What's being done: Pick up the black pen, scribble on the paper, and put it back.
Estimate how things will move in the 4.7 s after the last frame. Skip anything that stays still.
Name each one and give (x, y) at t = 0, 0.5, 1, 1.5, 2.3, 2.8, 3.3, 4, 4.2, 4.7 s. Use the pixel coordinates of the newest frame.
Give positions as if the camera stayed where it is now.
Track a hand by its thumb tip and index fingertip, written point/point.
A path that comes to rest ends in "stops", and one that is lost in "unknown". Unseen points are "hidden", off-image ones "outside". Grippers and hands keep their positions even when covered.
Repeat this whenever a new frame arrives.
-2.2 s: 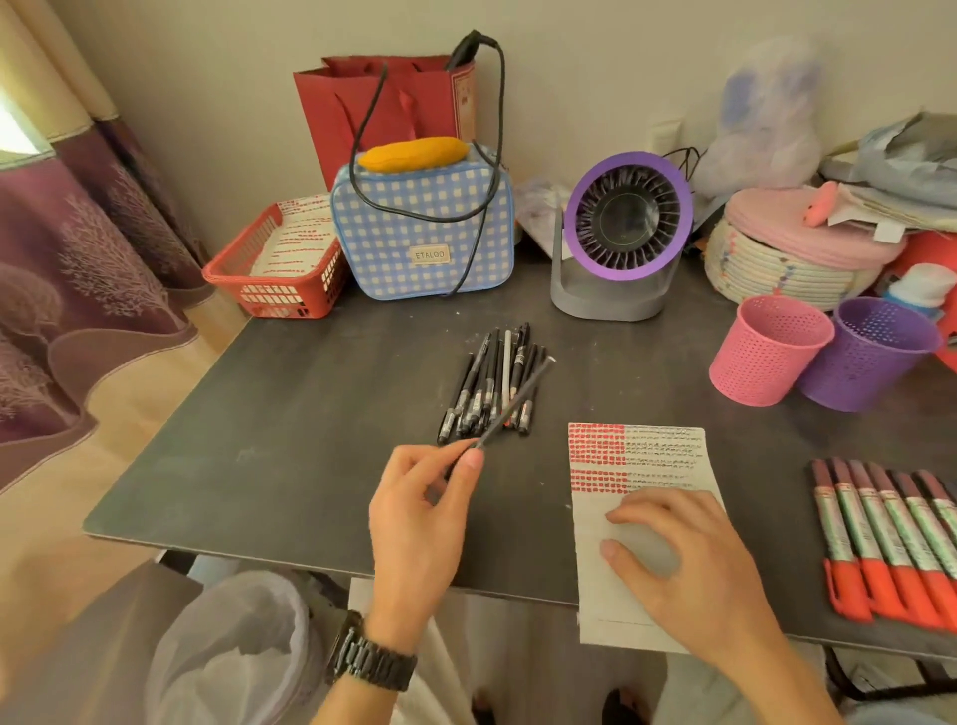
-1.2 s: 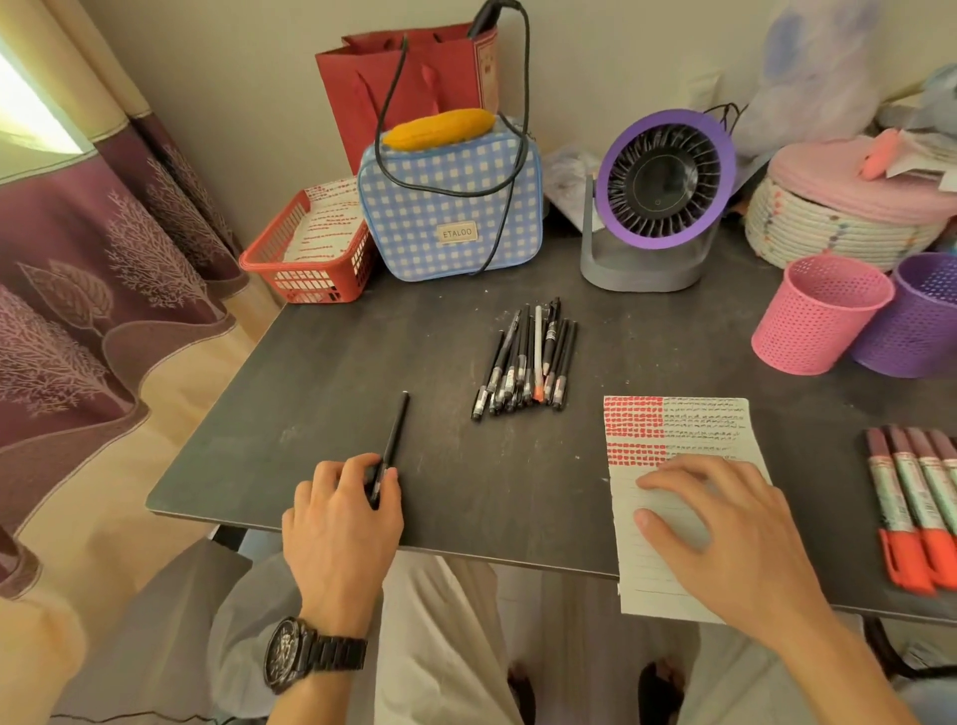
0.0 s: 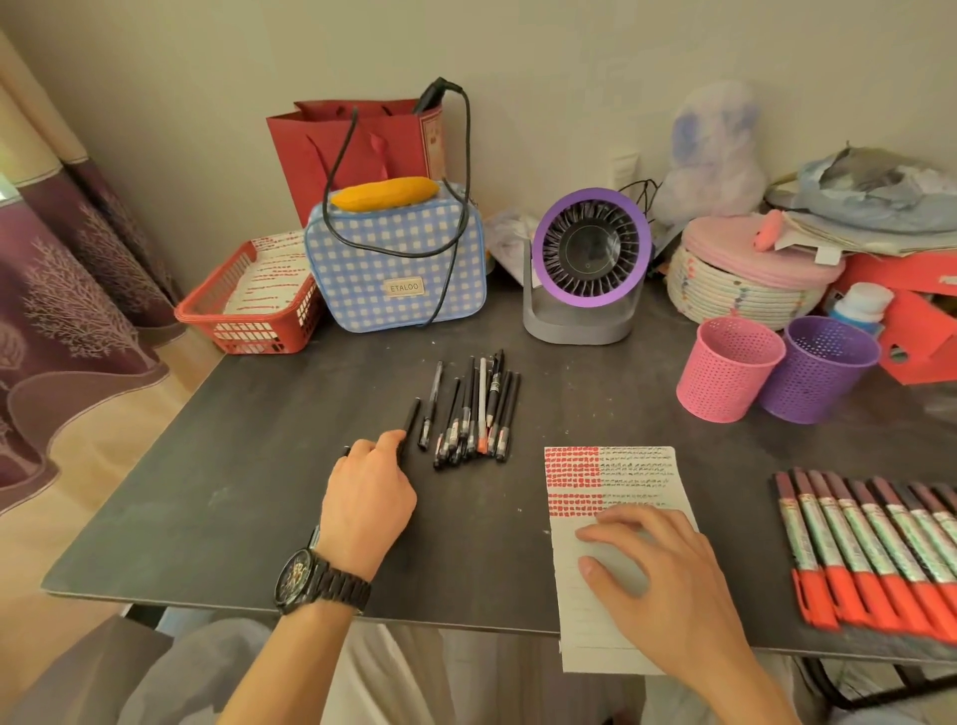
black pen: (404, 442) (539, 483) (614, 552) (665, 600) (709, 488) (684, 493) (678, 494) (682, 496) (693, 494) (702, 508)
left hand: (390, 460)/(396, 421) (495, 512)/(518, 486) (555, 540)/(578, 563) (616, 610)/(594, 661) (606, 553)/(580, 494) (605, 555)/(565, 525) (608, 553)/(564, 527) (606, 552)/(570, 513) (605, 552)/(573, 509) (588, 532)/(575, 518)
right hand: (583, 562)/(579, 541) (586, 553)/(588, 538) (616, 536)/(604, 550) (624, 582)/(609, 615) (652, 462)/(653, 485) (636, 486)/(649, 518) (631, 489)/(643, 516) (634, 491)/(646, 519) (642, 480)/(657, 514) (668, 492)/(646, 481)

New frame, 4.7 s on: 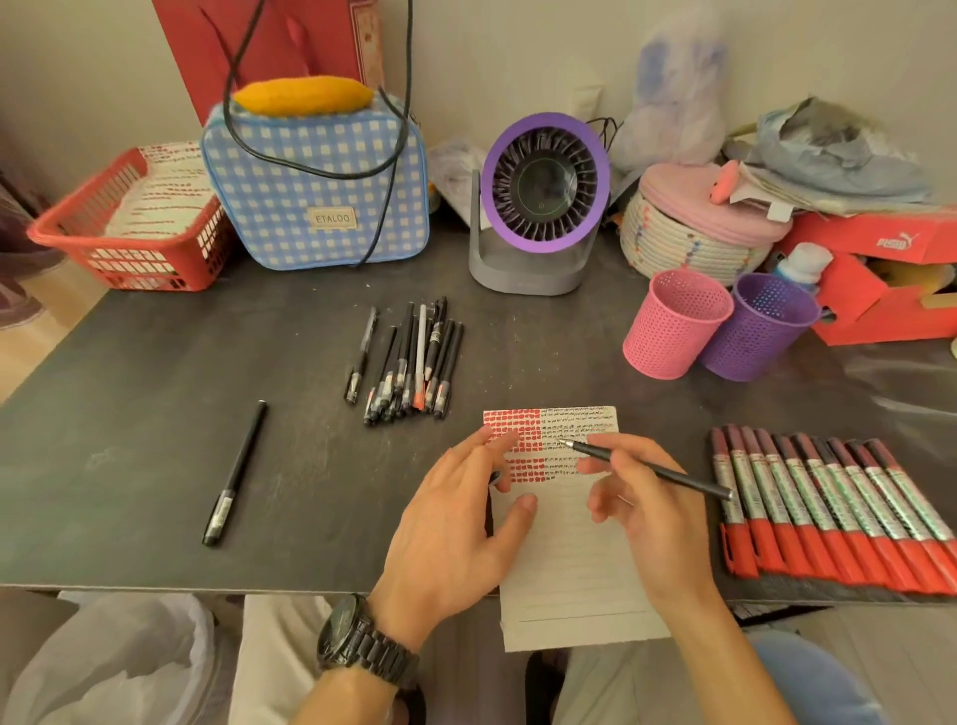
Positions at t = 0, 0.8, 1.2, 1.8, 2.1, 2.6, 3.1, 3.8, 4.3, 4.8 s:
black pen: (643, 466) (626, 479) (603, 483) (572, 494) (577, 493) (248, 399) (223, 468) stops
clear pen with black grip: (362, 356) (362, 356) (362, 356) (362, 356) (362, 356) (362, 356) (362, 356) (362, 356) (362, 350) (364, 324)
left hand: (528, 493)/(515, 478) (519, 490)/(521, 466) (527, 498)/(528, 470) (529, 508)/(534, 482) (538, 508)/(545, 482) (243, 458)/(237, 435) (205, 485)/(202, 485) (225, 478)/(215, 471) (370, 380)/(371, 357) (357, 356)/(371, 350)
right hand: (612, 451)/(590, 441) (608, 467)/(592, 468) (577, 471)/(574, 479) (544, 493)/(537, 494) (546, 494)/(543, 498) (538, 489)/(548, 453) (526, 492)/(547, 449) (529, 493)/(545, 457) (549, 487)/(552, 453) (551, 485)/(550, 462)

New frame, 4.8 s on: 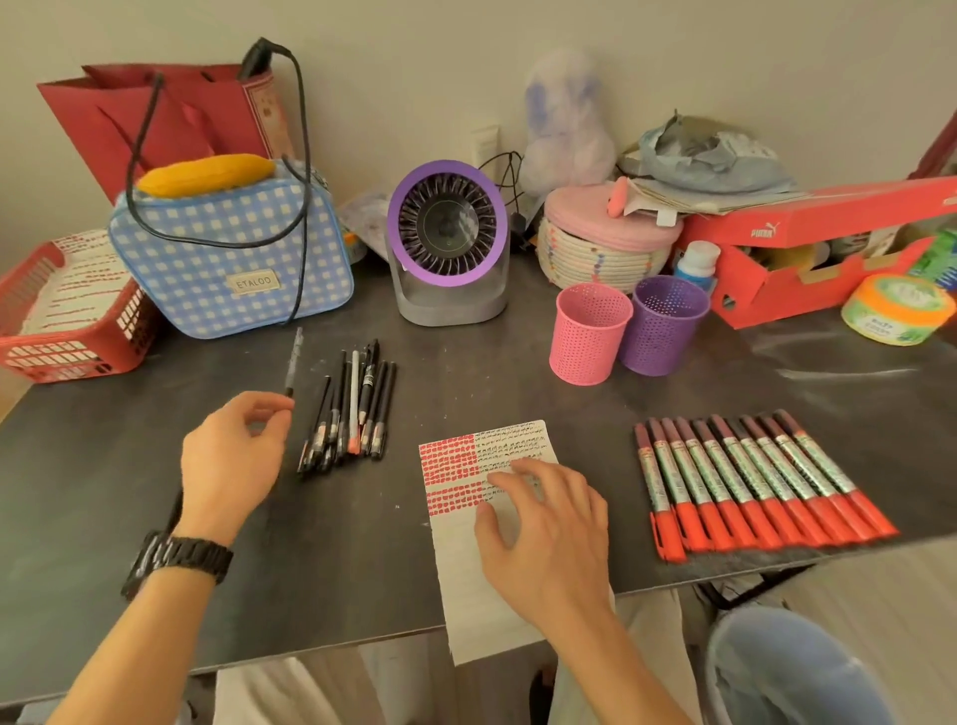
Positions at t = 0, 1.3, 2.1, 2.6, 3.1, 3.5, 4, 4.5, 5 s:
clear pen with black grip: (290, 380) (538, 509) (556, 463) (554, 471) (554, 471) (554, 472) (555, 472) (585, 463) (583, 484)
left hand: (285, 413)/(298, 404) (504, 526)/(472, 573) (502, 532)/(467, 484) (504, 534)/(464, 486) (503, 535)/(465, 488) (503, 537)/(464, 513) (504, 538)/(462, 520) (504, 532)/(469, 501) (445, 505)/(470, 506)
right hand: (484, 506)/(487, 483) (523, 503)/(501, 526) (503, 446)/(519, 484) (515, 472)/(528, 493) (513, 471)/(525, 498) (514, 470)/(526, 499) (517, 472)/(529, 502) (533, 431)/(542, 463) (556, 477)/(550, 477)

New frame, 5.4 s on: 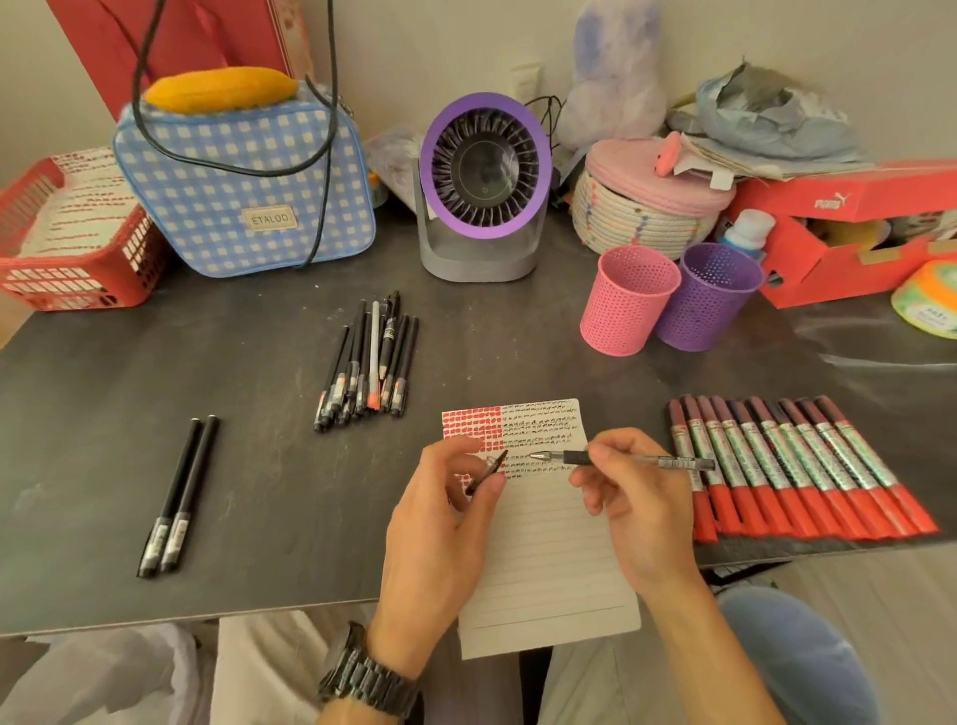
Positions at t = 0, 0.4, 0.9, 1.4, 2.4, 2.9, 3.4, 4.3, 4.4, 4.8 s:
clear pen with black grip: (622, 460) (610, 470) (577, 471) (570, 469) (81, 524) (124, 509) (154, 496) stops
black pen: (332, 377) (332, 377) (332, 377) (332, 377) (332, 377) (332, 377) (332, 377) (332, 377) (332, 377) (332, 358)
left hand: (502, 483)/(490, 451) (508, 493)/(502, 472) (502, 492)/(508, 463) (501, 497)/(509, 463) (41, 581)/(32, 559) (90, 576)/(112, 543) (118, 565)/(141, 533) (352, 381)/(339, 350) (350, 375)/(338, 352) (346, 365)/(334, 358)
right hand: (596, 449)/(584, 453) (587, 459)/(575, 462) (558, 464)/(549, 463) (547, 466)/(540, 471) (503, 481)/(509, 469) (507, 491)/(511, 465) (511, 490)/(513, 468) (512, 497)/(507, 473) stops

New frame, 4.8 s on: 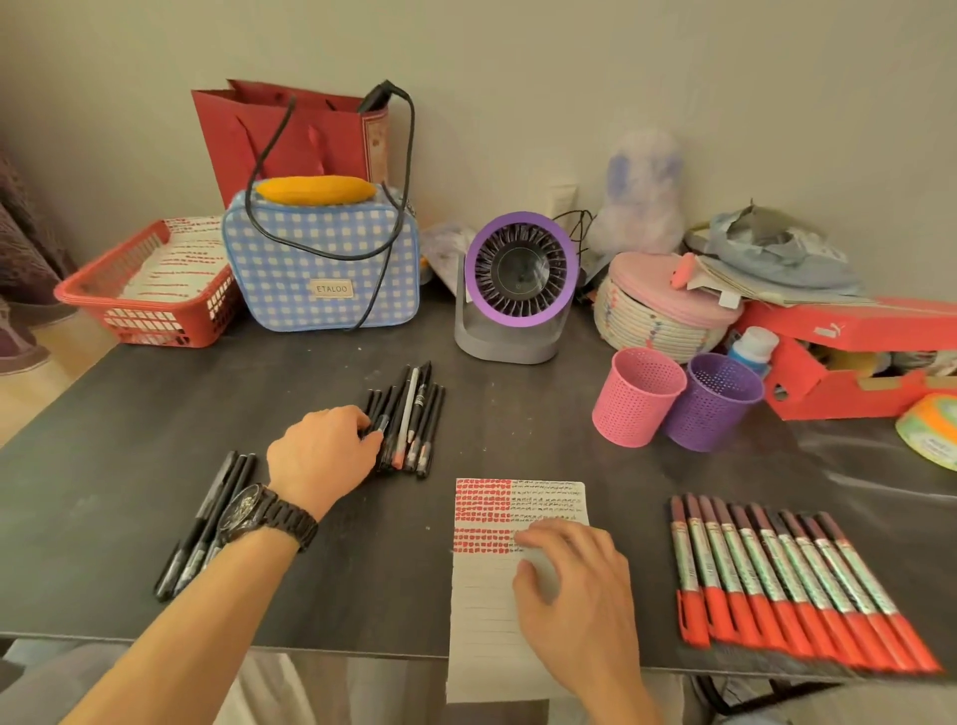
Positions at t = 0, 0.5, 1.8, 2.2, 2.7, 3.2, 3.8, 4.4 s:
black pen: (366, 416) (356, 436) (510, 564) (537, 655) (563, 649) (654, 564) (595, 527) (591, 526)
left hand: (378, 424)/(367, 416) (367, 435)/(361, 432) (442, 577)/(478, 580) (503, 665)/(473, 704) (541, 672)/(478, 671) (532, 575)/(499, 529) (535, 589)/(492, 529) (536, 589)/(487, 536)
right hand: (519, 568)/(512, 546) (519, 576)/(511, 556) (509, 591)/(512, 560) (507, 630)/(490, 656) (536, 625)/(524, 648) (623, 533)/(609, 546) (544, 510)/(554, 544) (543, 514)/(552, 549)

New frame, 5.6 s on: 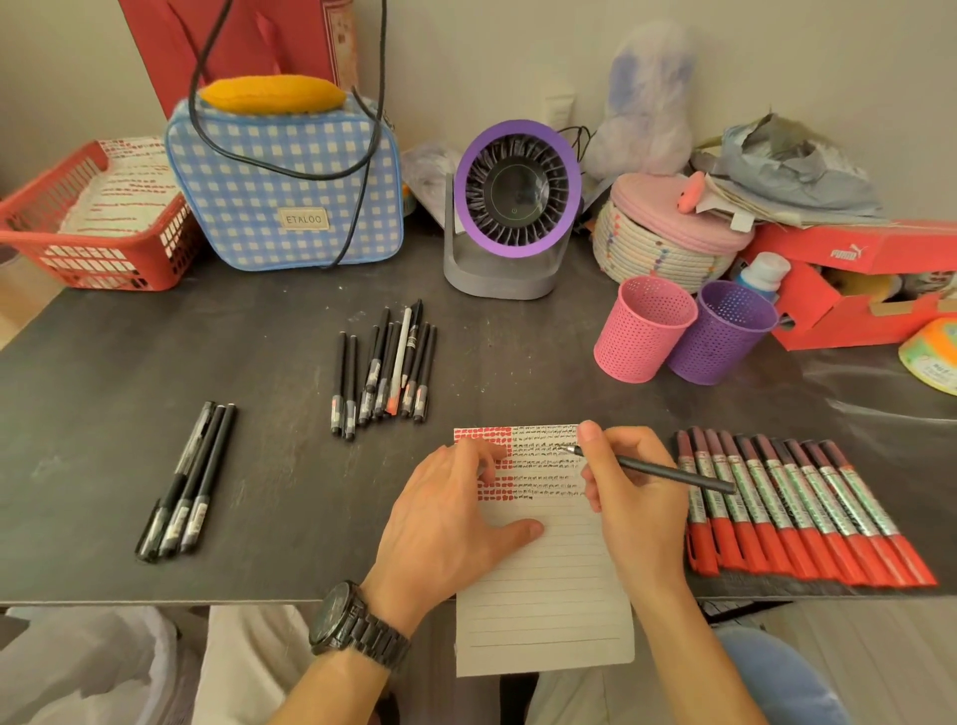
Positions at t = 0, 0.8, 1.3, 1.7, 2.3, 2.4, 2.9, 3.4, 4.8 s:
black pen: (650, 468) (628, 489) (586, 491) (576, 492) (572, 493) (573, 493) (552, 466) (167, 400) (170, 474)
left hand: (542, 533)/(497, 477) (502, 482)/(508, 445) (508, 493)/(517, 467) (512, 497)/(523, 470) (516, 501)/(525, 473) (514, 502)/(520, 473) (502, 483)/(510, 453) (128, 453)/(135, 442) (134, 485)/(129, 492)
right hand: (590, 421)/(590, 450) (602, 474)/(587, 468) (578, 486)/(572, 482) (560, 489)/(556, 486) (551, 490)/(548, 490) (548, 488)/(545, 488) (549, 489)/(545, 475) (508, 514)/(507, 498) (513, 512)/(511, 497)

